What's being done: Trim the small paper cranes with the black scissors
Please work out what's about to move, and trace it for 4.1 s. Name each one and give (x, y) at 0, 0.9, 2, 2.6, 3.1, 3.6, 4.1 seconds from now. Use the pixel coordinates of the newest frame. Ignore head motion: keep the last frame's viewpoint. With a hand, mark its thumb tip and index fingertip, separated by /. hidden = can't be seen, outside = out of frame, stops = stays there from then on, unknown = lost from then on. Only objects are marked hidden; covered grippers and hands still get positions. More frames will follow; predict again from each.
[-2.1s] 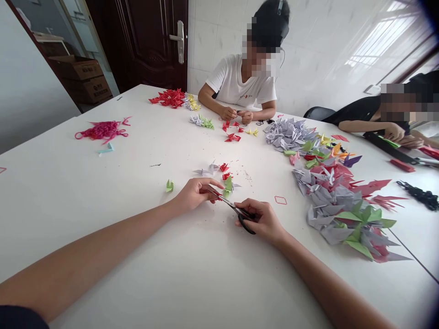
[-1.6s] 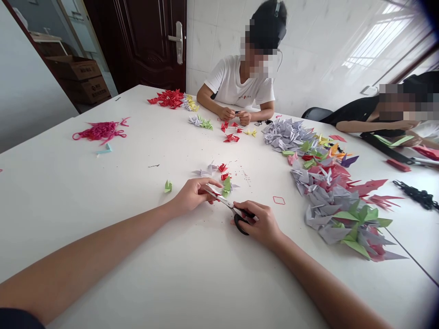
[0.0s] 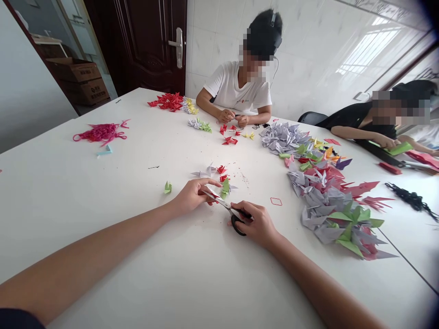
black-handled scissors: (230, 210) (230, 209) (237, 201) (234, 206) stops
small red paper crane: (209, 197) (209, 197) (206, 184) stops
left hand: (217, 199)/(222, 188) (216, 199)/(222, 186) (212, 183)/(207, 182) stops
right hand: (232, 220)/(231, 210) (232, 219)/(232, 210) (237, 213)/(239, 205) (238, 216)/(235, 208) stops

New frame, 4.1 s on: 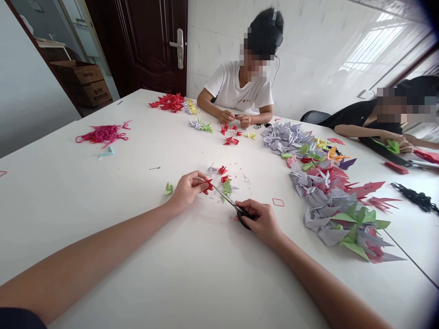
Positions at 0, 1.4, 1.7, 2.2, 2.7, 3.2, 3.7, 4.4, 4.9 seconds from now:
black-handled scissors: (235, 207) (240, 198) (239, 200) (245, 198) (254, 193) (253, 193) (242, 199) (247, 196) (248, 195)
left hand: (214, 183)/(209, 182) (213, 180)/(207, 181) (213, 180)/(207, 181) (214, 186)/(212, 186) (213, 196)/(221, 199) (214, 199)/(220, 201) (220, 205)/(220, 212) (219, 197)/(222, 202) (211, 189)/(220, 189)
right hand: (240, 216)/(235, 208) (243, 210)/(241, 200) (246, 211)/(240, 202) (246, 207)/(246, 199) (249, 201)/(253, 195) (249, 200)/(249, 192) (241, 206)/(241, 199) (246, 203)/(247, 195) (247, 204)/(246, 196)

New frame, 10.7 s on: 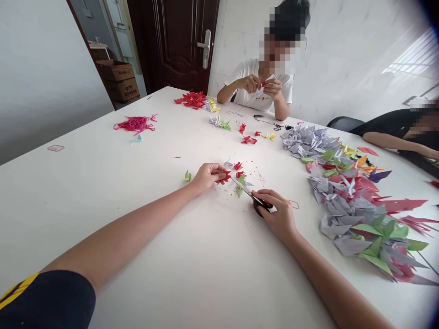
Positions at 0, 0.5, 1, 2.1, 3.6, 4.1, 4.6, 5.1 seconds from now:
left hand: (231, 176)/(228, 174) (232, 175)/(228, 176) (233, 175)/(229, 177) (232, 174)/(228, 174) (231, 175)/(229, 175) (232, 177)/(229, 175) (236, 182)/(232, 180) (237, 183)/(233, 181)
right hand: (259, 203)/(251, 195) (260, 204)/(251, 196) (260, 203)/(251, 196) (259, 203)/(250, 195) (257, 203)/(251, 195) (256, 203)/(250, 196) (251, 205)/(246, 198) (250, 206)/(247, 199)

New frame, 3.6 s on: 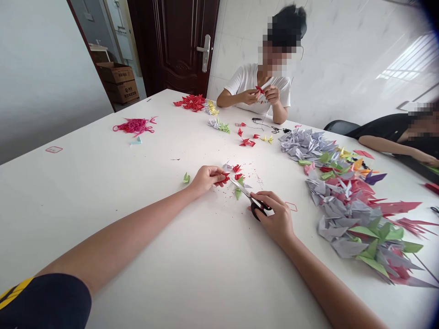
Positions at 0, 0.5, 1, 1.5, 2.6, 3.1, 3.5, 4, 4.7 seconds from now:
left hand: (230, 177)/(227, 177) (231, 179)/(228, 178) (235, 184)/(230, 183) (236, 185)/(232, 183) (234, 187)/(232, 186) (236, 190)/(233, 187) (236, 190)/(233, 187) (237, 190)/(233, 188) (231, 183)/(229, 182)
right hand: (255, 205)/(250, 197) (255, 206)/(248, 198) (249, 208)/(245, 200) (249, 208)/(245, 201) (246, 208)/(245, 202) stops

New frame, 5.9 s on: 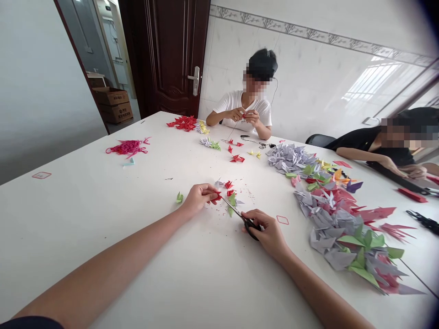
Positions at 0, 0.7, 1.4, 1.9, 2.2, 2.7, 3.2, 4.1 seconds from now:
right hand: (250, 228)/(241, 218) (249, 224)/(242, 218) (247, 224)/(246, 216) (250, 224)/(243, 217) (250, 224)/(243, 217) (249, 224)/(243, 216) (250, 224)/(243, 216) (248, 220)/(249, 211)

